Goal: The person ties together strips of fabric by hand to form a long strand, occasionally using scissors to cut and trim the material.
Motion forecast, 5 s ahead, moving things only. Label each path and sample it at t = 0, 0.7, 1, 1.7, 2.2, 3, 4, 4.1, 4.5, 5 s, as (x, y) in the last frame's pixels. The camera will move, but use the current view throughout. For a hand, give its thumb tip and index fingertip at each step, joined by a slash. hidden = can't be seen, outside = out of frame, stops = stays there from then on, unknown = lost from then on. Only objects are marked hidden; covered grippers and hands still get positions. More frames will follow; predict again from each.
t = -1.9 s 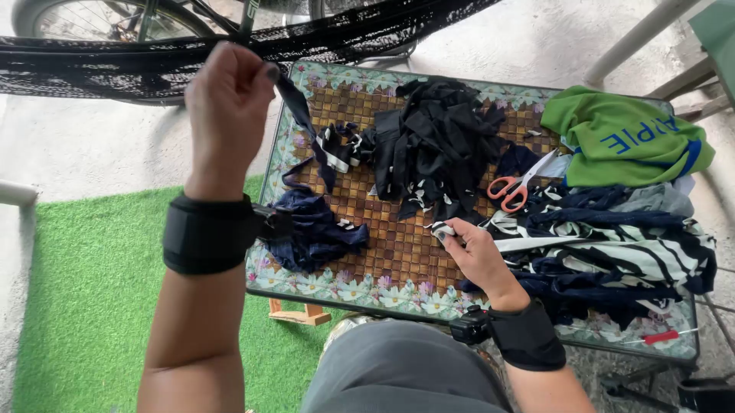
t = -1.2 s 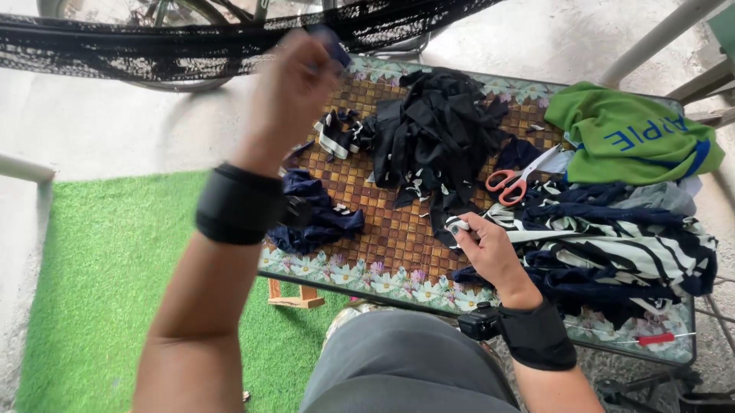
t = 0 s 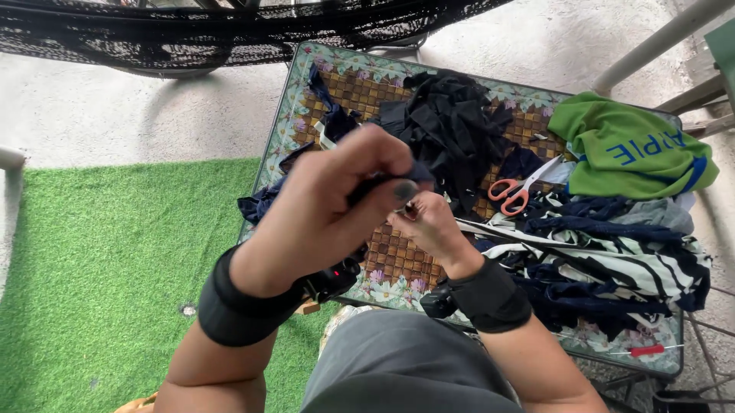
black-and-white striped fabric strip: (488, 231) (545, 243) (546, 247) (568, 255) (558, 252) (548, 253) (540, 253) (540, 252) (542, 253) (536, 254)
long navy fabric strip: (402, 180) (376, 200) (380, 217) (382, 220) (387, 212) (387, 218) (369, 209) stops
left hand: (400, 188)/(399, 174) (272, 172)/(259, 149) (459, 255)/(465, 210) (437, 229)/(437, 226) (456, 228)/(458, 222) (456, 211)/(455, 203) (429, 222)/(427, 220) (429, 214)/(425, 213) (429, 219)/(429, 222) (425, 204)/(427, 213)
right hand: (391, 217)/(394, 208) (478, 247)/(482, 238) (452, 252)/(461, 235) (490, 236)/(485, 239) (476, 224)/(468, 229) (467, 207)/(470, 201) (457, 227)/(455, 215) (450, 240)/(452, 229) (448, 230)/(455, 227) (438, 262)/(441, 256)

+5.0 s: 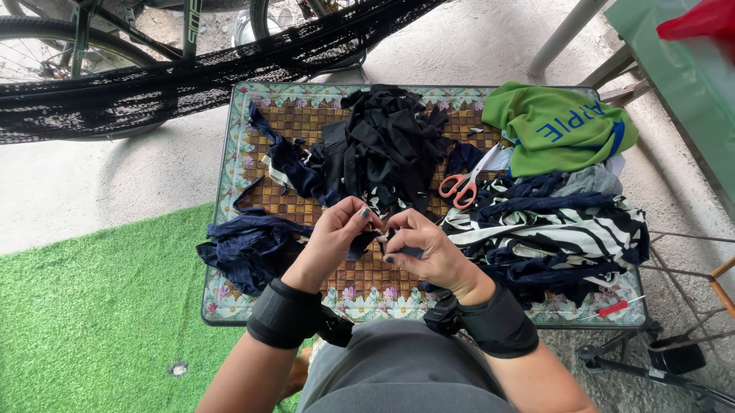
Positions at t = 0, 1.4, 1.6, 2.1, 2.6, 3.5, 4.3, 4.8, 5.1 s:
left hand: (367, 210)/(372, 218) (378, 215)/(382, 215) (384, 227)/(384, 225) (381, 232)/(381, 226) (386, 236)/(392, 226) (369, 215)/(369, 219) (386, 235)/(384, 242) (374, 212)/(367, 216) (380, 221)/(377, 225)
right hand: (388, 263)/(390, 256) (389, 231)/(393, 226) (397, 224)/(395, 221) (394, 232)/(392, 225) (398, 233)/(400, 226) (393, 261)/(395, 255) (388, 257)/(399, 239) (395, 249)/(396, 245) (399, 239)/(403, 236)

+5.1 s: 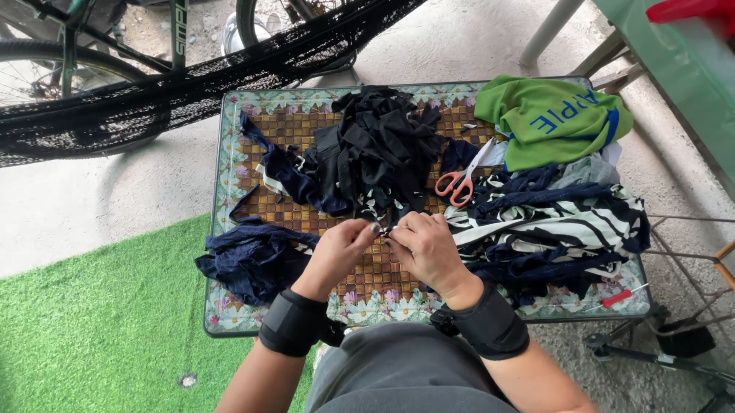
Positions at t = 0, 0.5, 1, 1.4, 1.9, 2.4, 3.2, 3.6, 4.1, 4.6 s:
orange-handled scissors: (464, 177) (461, 175) (461, 181) (470, 179) (406, 258) (405, 256) (383, 210) (394, 204) (405, 245) (398, 249)
black-and-white striped fabric strip: (475, 234) (433, 220) (416, 222) (428, 221) (447, 229) (452, 232) (466, 231) (473, 229) (454, 232) (455, 233)
long navy fabric strip: (305, 239) (277, 232) (280, 228) (287, 232) (294, 239) (298, 241) (294, 243) (300, 243) (284, 239) (288, 239)
left hand: (371, 225)/(369, 229) (334, 218)/(335, 218) (344, 222)/(339, 222) (356, 222)/(356, 211) (357, 213)/(355, 209) (368, 228)/(366, 225) (366, 224)/(367, 229) (375, 242)/(369, 244) (352, 219)/(347, 221) (359, 225)/(353, 229)
right hand: (390, 242)/(394, 239) (455, 188)/(459, 193) (449, 190)/(455, 203) (461, 191)/(465, 183) (408, 285)/(414, 268) (404, 276)/(415, 270) (375, 236)/(376, 225) (387, 231)/(389, 224) (402, 270)/(412, 260) (395, 273)/(411, 262)

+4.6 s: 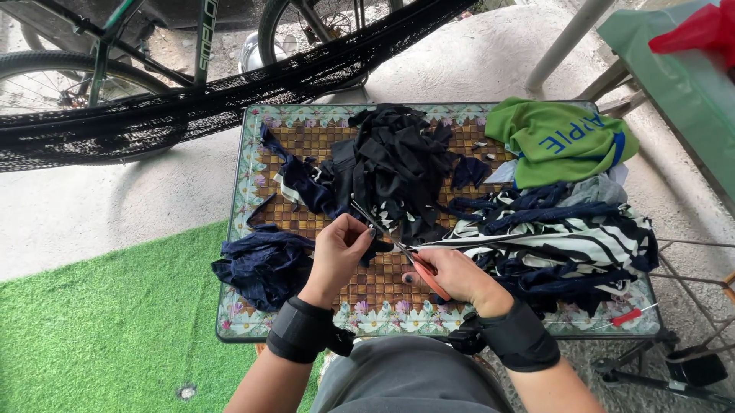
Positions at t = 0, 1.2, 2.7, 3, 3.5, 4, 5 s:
orange-handled scissors: (409, 256) (469, 194) (447, 185) stops
black-and-white striped fabric strip: (465, 242) (441, 254) hidden hidden hidden hidden hidden
long navy fabric strip: (303, 242) (314, 245) (425, 252) (386, 258) (357, 269) (386, 258) (389, 234)
wide navy fabric strip: hidden hidden hidden hidden hidden (270, 256) (266, 233)
left hand: (372, 231)/(366, 235) (357, 259)/(352, 261) (368, 271)/(366, 255) (385, 265)/(385, 251) (359, 272)/(360, 262) (274, 258)/(270, 253) (247, 215)/(252, 209)
right hand: (405, 279)/(420, 270) (468, 196)/(472, 187) (577, 218)/(572, 210) (380, 269)/(372, 234) (364, 285)/(348, 249) (388, 266)/(391, 263) (379, 242)/(378, 233)

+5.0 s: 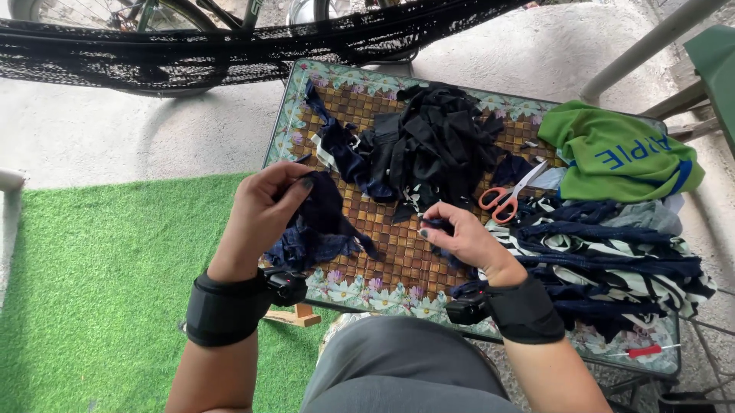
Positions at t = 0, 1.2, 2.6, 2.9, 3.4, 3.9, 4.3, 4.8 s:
long navy fabric strip: (442, 233) (486, 224) (485, 252) (476, 256) stops
wide navy fabric strip: (322, 206) (401, 205) (346, 222) (348, 224) (355, 217) (381, 213) (371, 206) (337, 244)
left hand: (307, 184)/(312, 179) (332, 235)/(332, 223) (234, 191)/(232, 186) (324, 223)/(328, 213) (354, 216)/(355, 209) (342, 197)/(334, 185) (348, 209)/(378, 223) (303, 226)/(308, 224)
right hand: (425, 238)/(425, 228) (477, 181)/(477, 185) (489, 261)/(499, 253) (417, 263)/(425, 238) (353, 246)/(359, 197) (397, 211)/(385, 215) (401, 215)/(372, 200) (422, 216)/(428, 211)

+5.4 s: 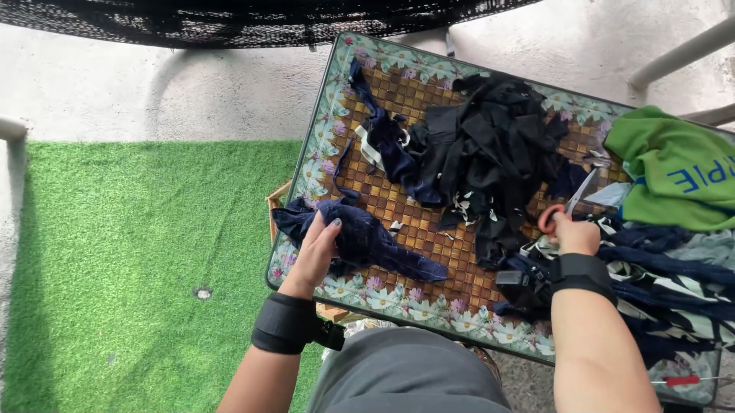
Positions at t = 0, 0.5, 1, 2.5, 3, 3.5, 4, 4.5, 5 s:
orange-handled scissors: (567, 209) (573, 235) (466, 292) (498, 293) (493, 295) (493, 300) (493, 294) (510, 295) (504, 286)
wide navy fabric strip: (367, 237) (372, 215) (379, 192) (404, 198) (406, 198) (412, 207) (417, 216) (422, 220) (421, 225)
left hand: (337, 225)/(344, 207) (354, 208)/(360, 183) (351, 179)/(357, 155) (376, 194)/(392, 170) (377, 190)/(389, 163) (393, 200)/(403, 167) (406, 214)/(418, 186) (413, 224)/(426, 197) (414, 234)/(428, 211)
right hand: (553, 215)/(559, 231) (550, 243)/(535, 231) (466, 330)/(433, 295) (468, 302)/(438, 280) (459, 298)/(450, 291) (457, 303)/(444, 293) (454, 292)/(439, 284) (458, 285)/(435, 274) (457, 283)/(438, 274)

